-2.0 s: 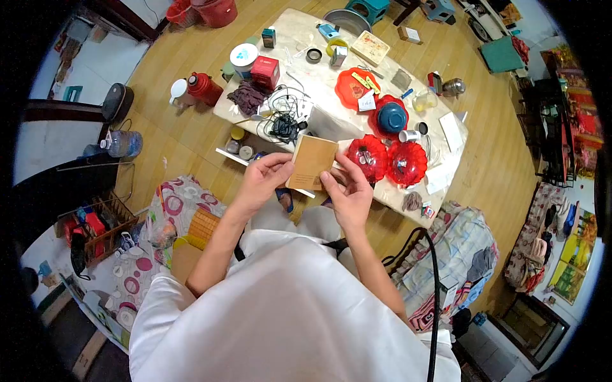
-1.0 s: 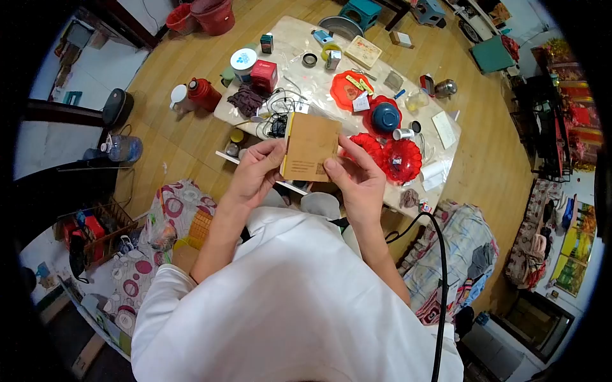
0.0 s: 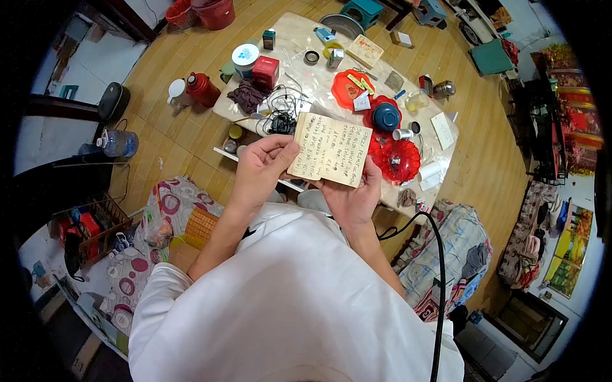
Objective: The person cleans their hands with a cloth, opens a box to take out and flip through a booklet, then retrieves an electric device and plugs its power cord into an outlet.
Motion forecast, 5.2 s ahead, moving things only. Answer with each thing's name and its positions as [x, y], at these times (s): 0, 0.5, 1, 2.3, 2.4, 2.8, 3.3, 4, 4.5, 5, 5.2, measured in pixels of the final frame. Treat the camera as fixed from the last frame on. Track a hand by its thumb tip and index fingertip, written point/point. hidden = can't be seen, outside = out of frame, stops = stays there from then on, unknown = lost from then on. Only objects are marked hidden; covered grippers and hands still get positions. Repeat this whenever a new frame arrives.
small brown booklet: [330, 150] [330, 145] [332, 146] [308, 164] [304, 166] [290, 175] [275, 186] [305, 192] [318, 200] [307, 215] [300, 206]
left hand: [295, 143]/[301, 140] [321, 160]/[314, 135] [309, 161]/[310, 142] [294, 166]/[293, 158] [290, 167]/[293, 162] [278, 176]/[283, 174] [267, 188]/[272, 186] [296, 190]/[297, 187] [312, 201]/[310, 200] [301, 216]/[304, 216] [293, 209]/[296, 208]
right hand: [371, 153]/[336, 133] [340, 155]/[323, 133] [354, 149]/[325, 128] [324, 158]/[310, 152] [319, 159]/[308, 155] [301, 169]/[293, 171] [282, 177]/[277, 182] [313, 191]/[308, 194] [329, 207]/[326, 208] [317, 218]/[316, 220] [307, 210]/[308, 212]

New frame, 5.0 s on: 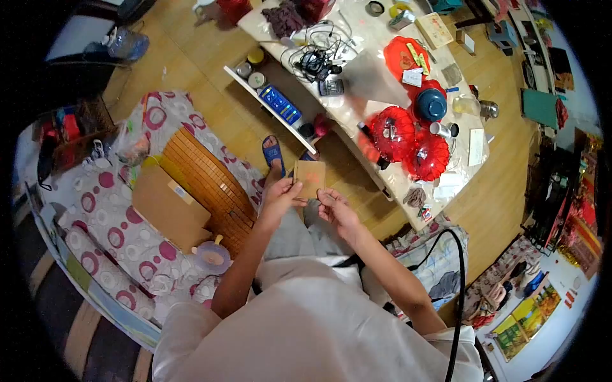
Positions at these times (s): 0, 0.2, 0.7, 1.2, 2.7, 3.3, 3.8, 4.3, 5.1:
small brown booklet: [309, 180] [303, 164] [293, 142] [293, 126] hidden hidden hidden hidden hidden
left hand: [301, 178]/[304, 178] [293, 165]/[297, 164] [289, 148]/[286, 142] [288, 135]/[285, 129] [332, 119]/[333, 114] [334, 127]/[331, 123] [310, 164]/[308, 144] [222, 380]/outside [352, 375]/outside
right hand: [321, 188]/[318, 189] [310, 171]/[309, 174] [294, 150]/[291, 151] [297, 136]/[293, 135] [338, 113]/[335, 110] [333, 125]/[327, 120] [309, 160]/[295, 153] outside unknown

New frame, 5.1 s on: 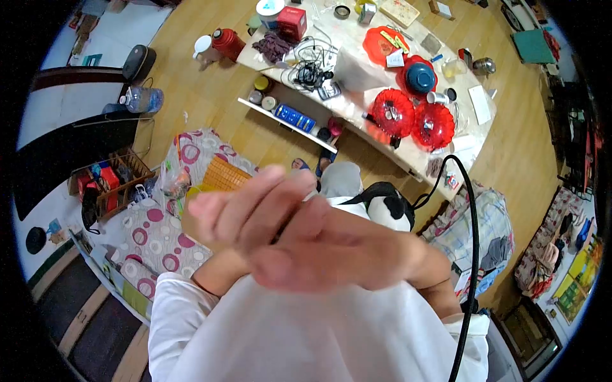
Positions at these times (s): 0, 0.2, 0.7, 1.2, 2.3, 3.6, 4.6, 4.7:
blue and black electric device with bundled black cords: [314, 78] [314, 78] [314, 78] [317, 81] [314, 80] [305, 99] [330, 118] [329, 118]
left hand: [304, 199]/[302, 204] [321, 143]/[328, 134] [302, 83]/[307, 68] [309, 74]/[311, 63] [308, 76]/[309, 57] [305, 81]/[303, 74] [326, 72]/[329, 68] [325, 72]/[327, 69]
right hand: [251, 269]/[279, 278] [258, 165]/[274, 163] [293, 61]/[287, 66] [325, 84]/[337, 88] [315, 75]/[326, 81] [320, 82]/[314, 83] [353, 106]/[336, 106] [352, 106]/[336, 105]

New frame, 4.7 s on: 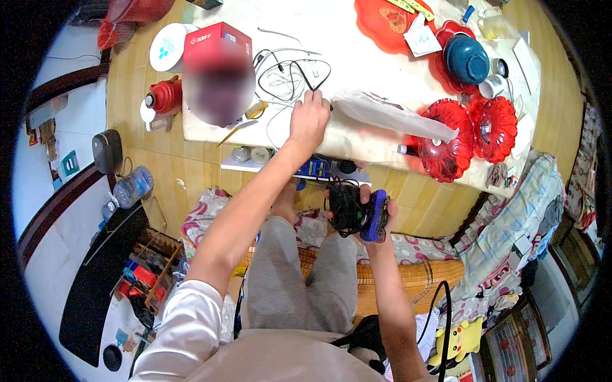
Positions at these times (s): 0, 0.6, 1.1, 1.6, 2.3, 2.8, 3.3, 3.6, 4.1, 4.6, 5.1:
blue and black electric device with bundled black cords: [358, 210] [345, 239] [297, 332] outside [162, 380] [62, 295] [28, 223] hidden hidden hidden hidden
small black power adapter with cord: [327, 106] [229, 79] hidden hidden hidden hidden [47, 309] hidden hidden hidden hidden
left hand: [318, 112]/[320, 104] [219, 91]/[214, 79] unknown
right hand: [394, 199]/[365, 201] [388, 216]/[356, 216] [381, 301]/[327, 297] [370, 372]/[313, 378] outside/[116, 369] [46, 304]/[46, 302] unknown

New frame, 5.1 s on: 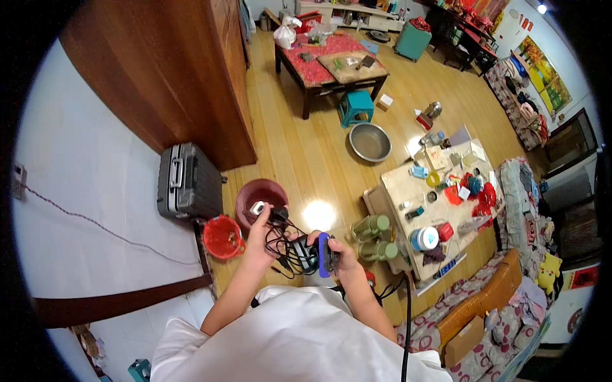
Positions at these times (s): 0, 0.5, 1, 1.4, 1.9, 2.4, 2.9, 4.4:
blue and black electric device with bundled black cords: [313, 255] [357, 147] [373, 82] [397, 67] [419, 58] [429, 55] [461, 64] [445, 35]
small black power adapter with cord: [278, 216] [318, 122] hidden hidden hidden hidden hidden hidden
left hand: [265, 202]/[279, 207] [302, 110]/[310, 118] [358, 61]/[362, 68] [399, 61]/[398, 60] [425, 59]/[421, 52] [434, 54]/[430, 48] [464, 62]/[461, 61] [441, 27]/[443, 32]
right hand: [329, 238]/[307, 239] [371, 130]/[353, 132] [388, 79]/[374, 78] [406, 66]/[396, 66] [427, 62]/[417, 60] [437, 61]/[428, 59] [468, 65]/[459, 62] [450, 37]/[443, 39]

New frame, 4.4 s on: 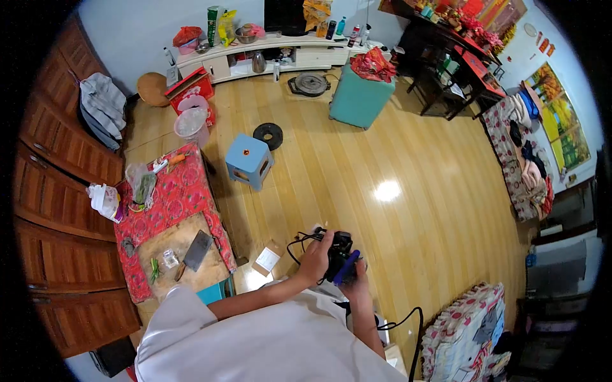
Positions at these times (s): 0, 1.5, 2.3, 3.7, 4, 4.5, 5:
blue and black electric device with bundled black cords: [339, 259] [302, 23] [252, 4] [214, 7] [216, 6] [213, 2] [206, 8]
small black power adapter with cord: hidden [287, 32] [239, 7] hidden hidden hidden hidden
left hand: [328, 228]/[343, 235] [282, 29]/[289, 31] [218, 20]/[227, 18] [207, 8]/[208, 11] [208, 7]/[210, 9] [205, 1]/[207, 3] [197, 9]/[200, 11]
right hand: [363, 258]/[345, 245] [309, 18]/[297, 24] outside/[244, 9] [217, 0]/[212, 10] outside/[213, 9] outside/[210, 8] [206, 4]/[202, 12]

